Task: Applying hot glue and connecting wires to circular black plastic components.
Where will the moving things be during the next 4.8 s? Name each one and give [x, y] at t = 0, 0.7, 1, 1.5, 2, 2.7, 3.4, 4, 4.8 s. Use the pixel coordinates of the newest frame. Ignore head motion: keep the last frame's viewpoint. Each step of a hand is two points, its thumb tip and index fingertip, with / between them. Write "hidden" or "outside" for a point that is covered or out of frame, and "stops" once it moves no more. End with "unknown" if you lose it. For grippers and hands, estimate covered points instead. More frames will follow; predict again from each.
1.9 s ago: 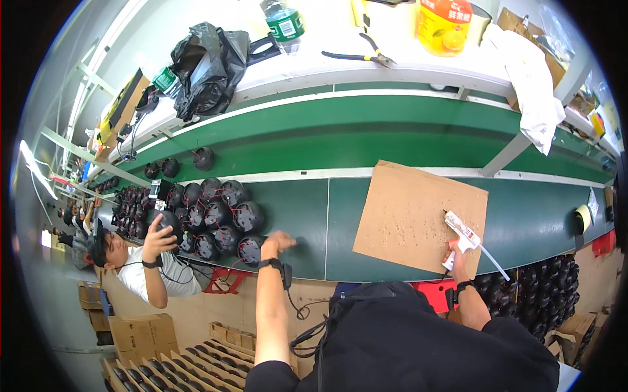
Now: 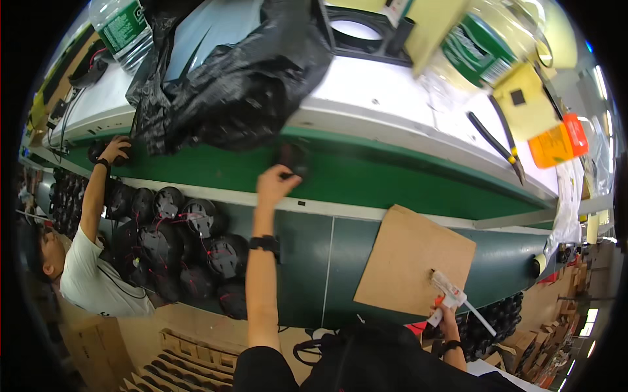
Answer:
white hot glue gun: [448, 291] [438, 285] [431, 300] [406, 318] [399, 321] [398, 319] [398, 319] [398, 319] [420, 322]
round black plastic component with red wires: [291, 160] [451, 313] [451, 314] [426, 299] [413, 297] stops
left hand: [289, 183]/[281, 175] [375, 303]/[376, 294] [376, 291]/[376, 286] [390, 278]/[386, 278] [390, 277]/[386, 280] [390, 276]/[385, 279] [388, 278]/[384, 279] [371, 295]/[370, 295] [394, 323]/[395, 315]
right hand: [437, 305]/[438, 298] [430, 298]/[431, 293] [428, 314]/[425, 305] [411, 331]/[412, 321] [405, 332]/[408, 322] [405, 329]/[408, 321] [404, 330]/[407, 321] [404, 329]/[408, 321] [416, 332]/[420, 329]

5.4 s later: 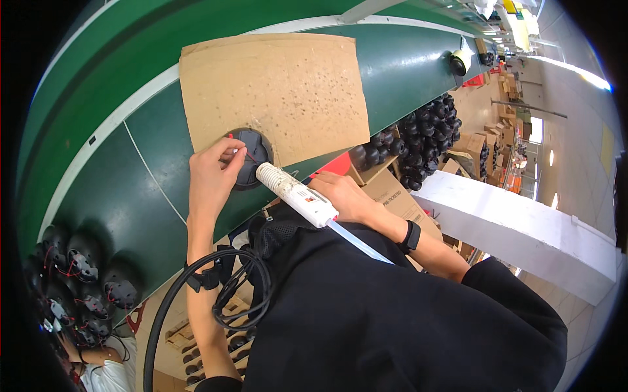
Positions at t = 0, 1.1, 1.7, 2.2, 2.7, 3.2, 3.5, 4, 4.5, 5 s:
white hot glue gun: [299, 196] [300, 191] [303, 189] [300, 180] [357, 133] [326, 85] [322, 69] [307, 50] [326, 84] [326, 84]
round black plastic component with red wires: [245, 157] [240, 158] [239, 159] [238, 157] [244, 161] [221, 204] [228, 316] outside outside outside
left hand: [242, 150]/[241, 147] [240, 188]/[232, 196] [240, 187]/[235, 192] [234, 181]/[233, 182] [241, 205]/[211, 154] [247, 217]/[187, 204] [255, 301]/[207, 329] outside outside outside
right hand: [315, 205]/[312, 192] [315, 204]/[321, 196] [318, 207]/[321, 195] [319, 200]/[319, 189] [357, 156]/[355, 150] [324, 100]/[326, 85] [317, 86]/[323, 72] [316, 54]/[322, 40] [284, 377]/[266, 385] outside

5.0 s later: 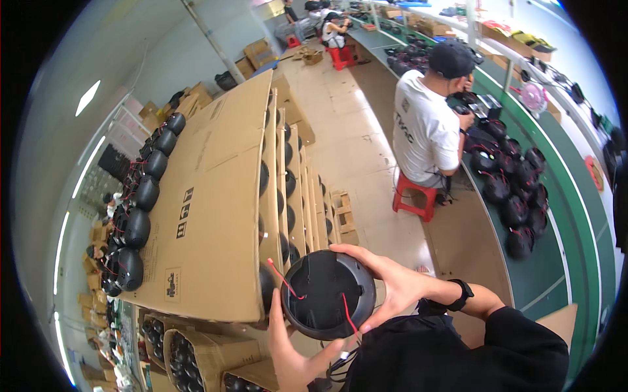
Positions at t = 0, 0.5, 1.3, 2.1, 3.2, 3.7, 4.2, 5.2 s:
round black plastic component with red wires: [328, 294] [263, 91] [192, 115] [188, 112] hidden hidden hidden hidden
left hand: [345, 334]/[289, 295] [252, 278]/[230, 285] [258, 282]/[238, 302] [258, 277]/[233, 297] [294, 221]/[285, 212] [339, 279]/[333, 270] [488, 287]/[490, 278] [511, 286]/[513, 271]
right hand: [366, 329]/[337, 243] [274, 112]/[262, 79] [195, 118]/[202, 115] [212, 115]/[211, 114] [446, 338]/[443, 340] [441, 371]/[438, 375] [493, 378]/[489, 381] [505, 382]/[501, 390]

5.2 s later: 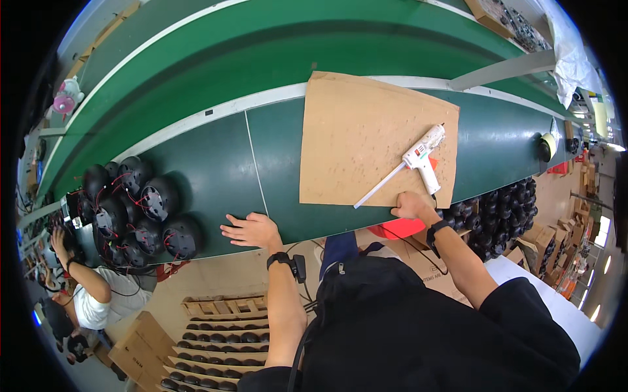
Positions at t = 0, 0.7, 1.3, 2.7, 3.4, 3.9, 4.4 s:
right hand: [394, 211]/[405, 215] [399, 208]/[408, 209] [401, 204]/[409, 203] [393, 210]/[404, 211] [394, 211]/[405, 212] [416, 188]/[418, 196] [418, 166]/[429, 154]

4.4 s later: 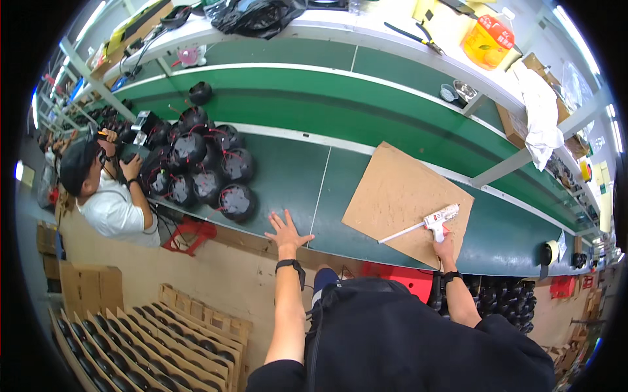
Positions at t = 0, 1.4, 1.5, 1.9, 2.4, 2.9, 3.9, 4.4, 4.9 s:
white hot glue gun: [440, 219] hidden hidden [435, 238] [442, 222] [447, 238] [409, 245] stops
round black plastic component with red wires: [200, 93] hidden hidden [226, 90] [385, 163] [389, 232] [396, 226] stops
left hand: [313, 240]/[283, 211] [219, 92]/[210, 90] [219, 92]/[210, 90] [242, 108]/[234, 103] [365, 180]/[375, 174] [375, 247]/[384, 237] [410, 218]/[408, 218] unknown
right hand: [434, 239]/[444, 233] [433, 247]/[442, 239] [436, 246]/[446, 238] [434, 267]/[447, 253] [429, 250]/[441, 240] [428, 262]/[427, 255] [405, 269]/[408, 264] stops

